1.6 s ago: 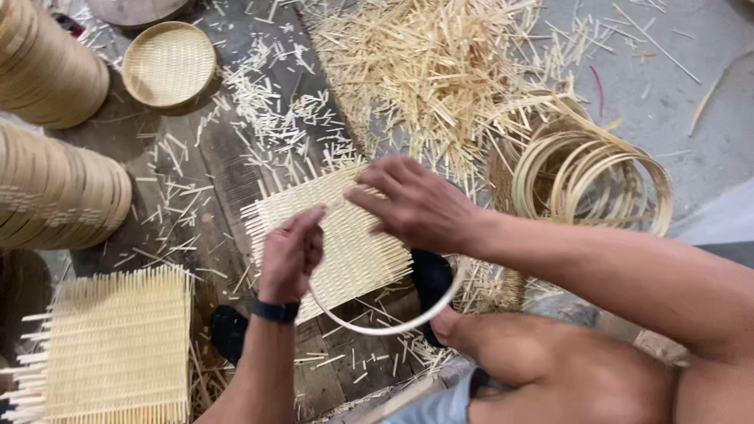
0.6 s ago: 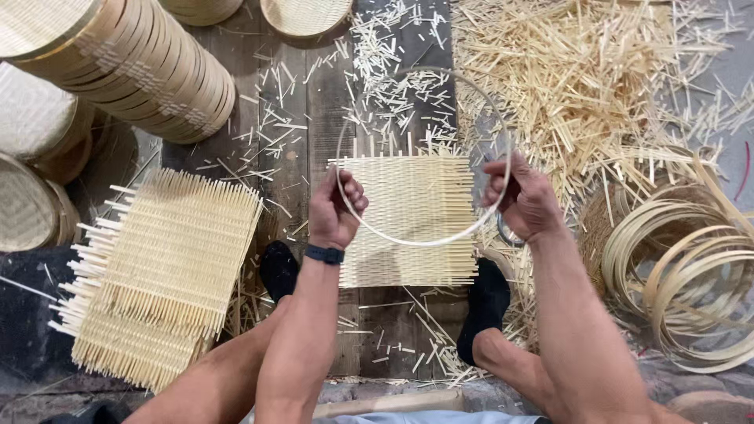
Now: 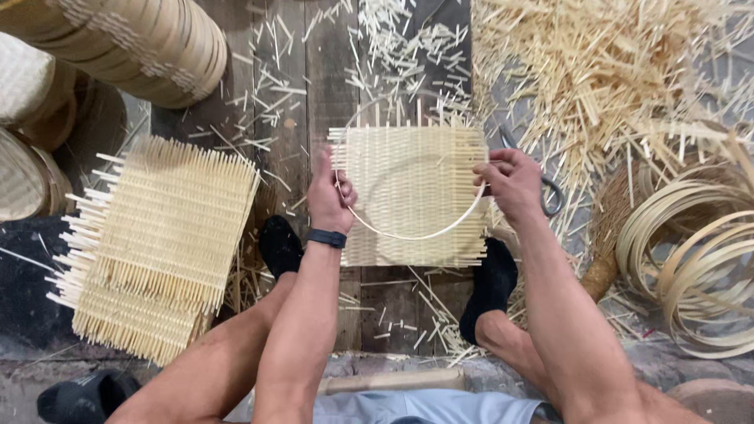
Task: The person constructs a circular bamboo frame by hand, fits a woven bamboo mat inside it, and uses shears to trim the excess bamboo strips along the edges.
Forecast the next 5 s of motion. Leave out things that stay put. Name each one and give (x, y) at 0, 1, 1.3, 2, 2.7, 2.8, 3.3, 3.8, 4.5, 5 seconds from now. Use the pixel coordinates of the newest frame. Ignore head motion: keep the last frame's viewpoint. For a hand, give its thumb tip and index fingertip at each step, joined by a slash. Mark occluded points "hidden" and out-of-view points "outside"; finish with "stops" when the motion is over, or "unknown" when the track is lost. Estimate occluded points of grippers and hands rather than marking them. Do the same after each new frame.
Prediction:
thin bamboo hoop: (410, 165) (405, 207) (406, 211) (404, 210) (400, 199) (401, 200) (400, 204) (400, 206) (403, 209) (394, 211)
woven bamboo mat: (410, 194) (410, 194) (410, 194) (399, 192) (395, 177) (397, 181) (398, 189) (397, 192) (401, 193) (395, 202)
left hand: (328, 160)/(338, 162) (349, 214)/(343, 208) (352, 218)/(346, 212) (359, 176)/(353, 172) (392, 146)/(390, 146) (393, 146)/(388, 151) (395, 143)/(383, 161) (393, 145)/(381, 162) (360, 157)/(357, 171) (360, 159)/(357, 177)
right hand: (481, 165)/(484, 158) (459, 195)/(468, 191) (458, 199)/(466, 195) (385, 255)/(395, 202) (404, 157)/(404, 144) (404, 146)/(402, 141) (415, 152)/(414, 147) (415, 153)/(414, 164) (376, 149)/(389, 147) (443, 134)/(458, 123)

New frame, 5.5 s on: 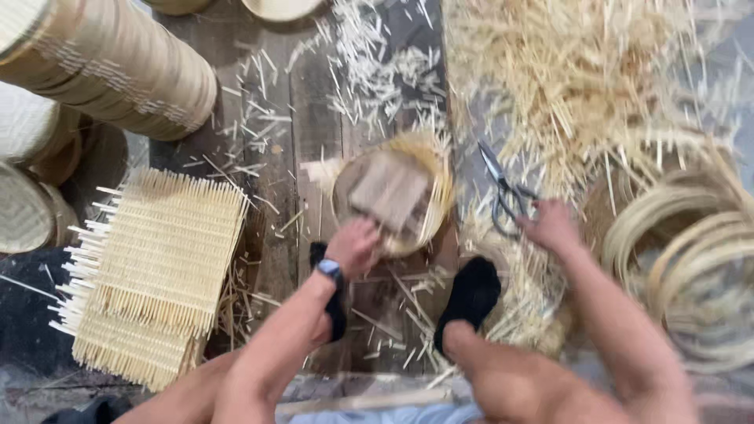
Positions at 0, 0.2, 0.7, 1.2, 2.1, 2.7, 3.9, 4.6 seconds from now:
thin bamboo hoop: (390, 200) (384, 209) (405, 196) (418, 190) (416, 212) (419, 218) (416, 221) (416, 225)
woven bamboo mat: (395, 198) (389, 207) (407, 194) (422, 190) (418, 212) (419, 220) stops
round wooden mold with block base: (388, 194) (380, 211) (405, 200) (417, 202) (414, 216) (414, 224) (410, 226) (410, 229)
dark metal shears: (507, 192) (507, 193) (512, 212) (535, 217) (485, 197) (484, 199) (480, 201) (478, 197)
left hand: (376, 247)/(375, 236) (383, 255)/(362, 222) (429, 232)/(409, 165) (432, 243)/(438, 174) (436, 235)/(415, 176) (420, 255)/(438, 193) (417, 254)/(443, 200) (441, 246)/(394, 189)
right hand: (520, 217)/(539, 204) (514, 230)/(537, 211) (513, 246)/(516, 232) (517, 230)/(531, 238) (495, 206)/(509, 200) (491, 205)/(506, 201) (490, 206)/(508, 205) (489, 206)/(499, 199)

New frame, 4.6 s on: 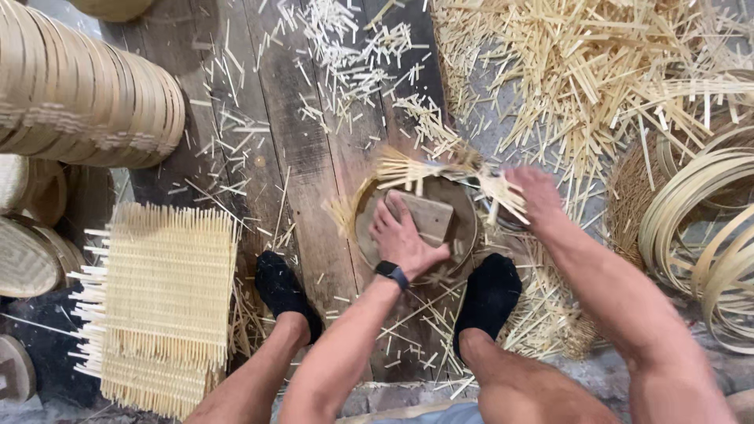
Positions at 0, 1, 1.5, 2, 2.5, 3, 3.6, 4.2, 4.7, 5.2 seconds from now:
thin bamboo hoop: (417, 226) (414, 225) (417, 227) (411, 230) (412, 230) (415, 230) (423, 238) (418, 241) (408, 228) (362, 224)
woven bamboo mat: (415, 221) (392, 215) (394, 219) (396, 219) (392, 211) hidden hidden hidden hidden (272, 280)
round wooden mold with block base: (417, 224) (414, 224) (419, 225) (411, 230) (413, 232) (417, 233) (422, 245) (418, 243) (413, 226) (414, 206)
dark metal shears: (489, 183) (485, 183) (477, 189) (482, 189) (500, 175) (530, 155) (550, 167) stops
left hand: (447, 246)/(389, 189) (445, 235)/(399, 182) (441, 253)/(435, 196) (414, 274)/(440, 222) (395, 273)/(442, 237) (427, 259)/(448, 220) (435, 183)/(424, 180) (370, 220)/(365, 217) (387, 268)/(383, 260) (370, 244)/(366, 236)
right hand: (503, 191)/(515, 182) (494, 198)/(516, 174) (494, 192)/(515, 183) (495, 203)/(515, 182) (505, 193)/(524, 184) (519, 172)/(546, 184) (474, 217)/(481, 220) (476, 236)/(479, 237) (461, 257)/(460, 262) (437, 250)/(481, 183)

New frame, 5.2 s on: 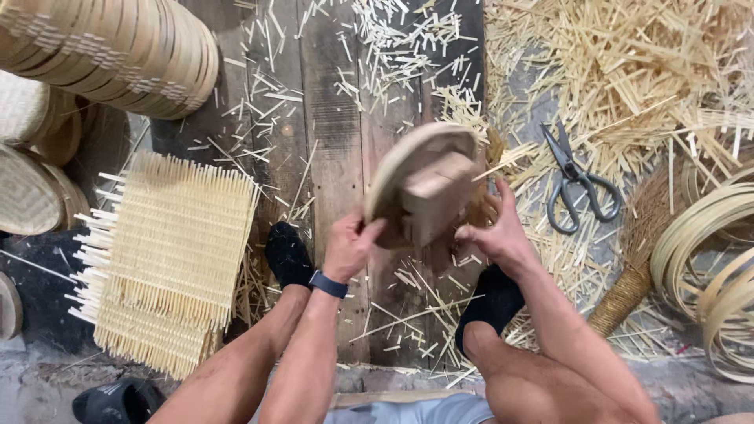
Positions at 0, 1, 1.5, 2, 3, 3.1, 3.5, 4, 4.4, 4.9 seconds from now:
thin bamboo hoop: (418, 183) (383, 183) outside stops
woven bamboo mat: (415, 180) (384, 184) outside stops
round wooden mold with block base: (434, 191) (478, 211) (505, 207) (404, 194) (388, 205) (388, 205) (388, 205) (388, 205) hidden hidden
woven bamboo mat: (180, 241) (180, 241) (180, 241) (180, 241) (145, 236) (158, 227) (163, 225) (232, 131) (433, 196) (424, 200)
left hand: (383, 224)/(379, 217) (332, 188)/(334, 190) (349, 153)/(357, 155) (285, 206)/(257, 181) (195, 241)/(151, 222) (219, 257)/(164, 231) (210, 261)/(178, 237) (236, 247)/(245, 228) (378, 252)/(371, 226) (361, 208)/(355, 201)
right hand: (451, 236)/(501, 176) (494, 236)/(504, 194) (536, 231)/(532, 203) (458, 218)/(452, 211) (476, 234)/(468, 233) (478, 237)/(469, 235) (482, 237)/(474, 235) (499, 206)/(475, 206) (485, 210)/(485, 199) (479, 205)/(484, 195)

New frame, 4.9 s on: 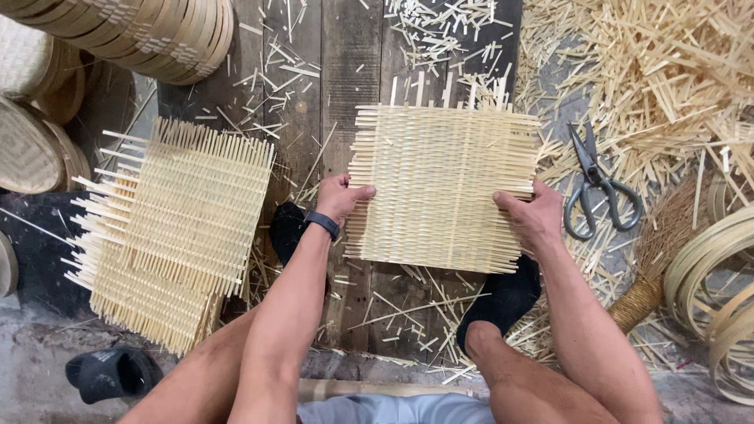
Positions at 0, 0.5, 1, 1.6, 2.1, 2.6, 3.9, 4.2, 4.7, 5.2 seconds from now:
woven bamboo mat: (441, 186) (450, 182) (441, 177) (436, 179) (427, 191) (457, 176) stops
thin bamboo hoop: hidden hidden hidden outside outside (622, 226) (500, 138) (481, 183) (477, 186) (449, 176)
left hand: (373, 189)/(367, 182) (395, 203)/(385, 162) (417, 254)/(449, 194) (413, 256)/(439, 197) (422, 242)/(429, 195) (485, 149)/(507, 159) (367, 116)/(389, 131) (376, 107)/(377, 139) (388, 125)/(388, 149) (385, 163)/(379, 150)
right hand: (497, 196)/(502, 186) (502, 189)/(515, 173) (501, 195)/(511, 177) (729, 301)/(753, 313) outside (570, 327)/(571, 314) (687, 128)/(618, 148) (627, 130)/(590, 158) (597, 130)/(586, 164) (511, 179)/(523, 157)

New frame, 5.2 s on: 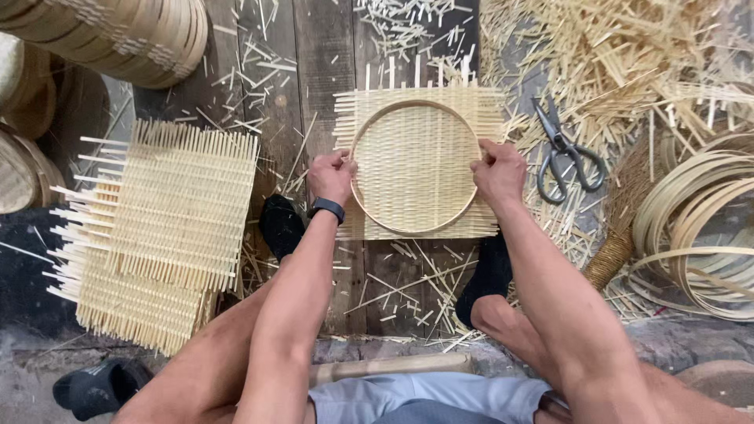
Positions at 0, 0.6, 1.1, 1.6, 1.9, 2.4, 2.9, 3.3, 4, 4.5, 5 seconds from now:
woven bamboo mat: (418, 163) (418, 163) (418, 163) (418, 163) (418, 163) (417, 151) (418, 139) (424, 142) (420, 154) (427, 148) (401, 140)
thin bamboo hoop: (415, 167) (415, 167) (420, 169) (417, 168) (418, 162) (421, 170) (420, 160) (424, 160) (418, 168) (425, 166) (398, 153)
left hand: (352, 161)/(344, 149) (354, 171)/(348, 162) (360, 173)/(352, 164) (356, 173)/(350, 167) (357, 169)/(351, 165) (406, 104)/(403, 92) (406, 99)/(407, 93) (415, 94)/(405, 109) (408, 98)/(396, 116) (376, 117)/(372, 134) (373, 106)/(350, 112)
right hand: (473, 163)/(481, 142) (475, 158)/(484, 152) (479, 161)/(487, 157) (478, 161)/(487, 154) (479, 157)/(485, 151) (385, 229)/(387, 179) (415, 151)/(414, 131) (428, 97)/(428, 96) (452, 100)/(440, 117) (380, 98)/(395, 105) (495, 74)/(498, 71)

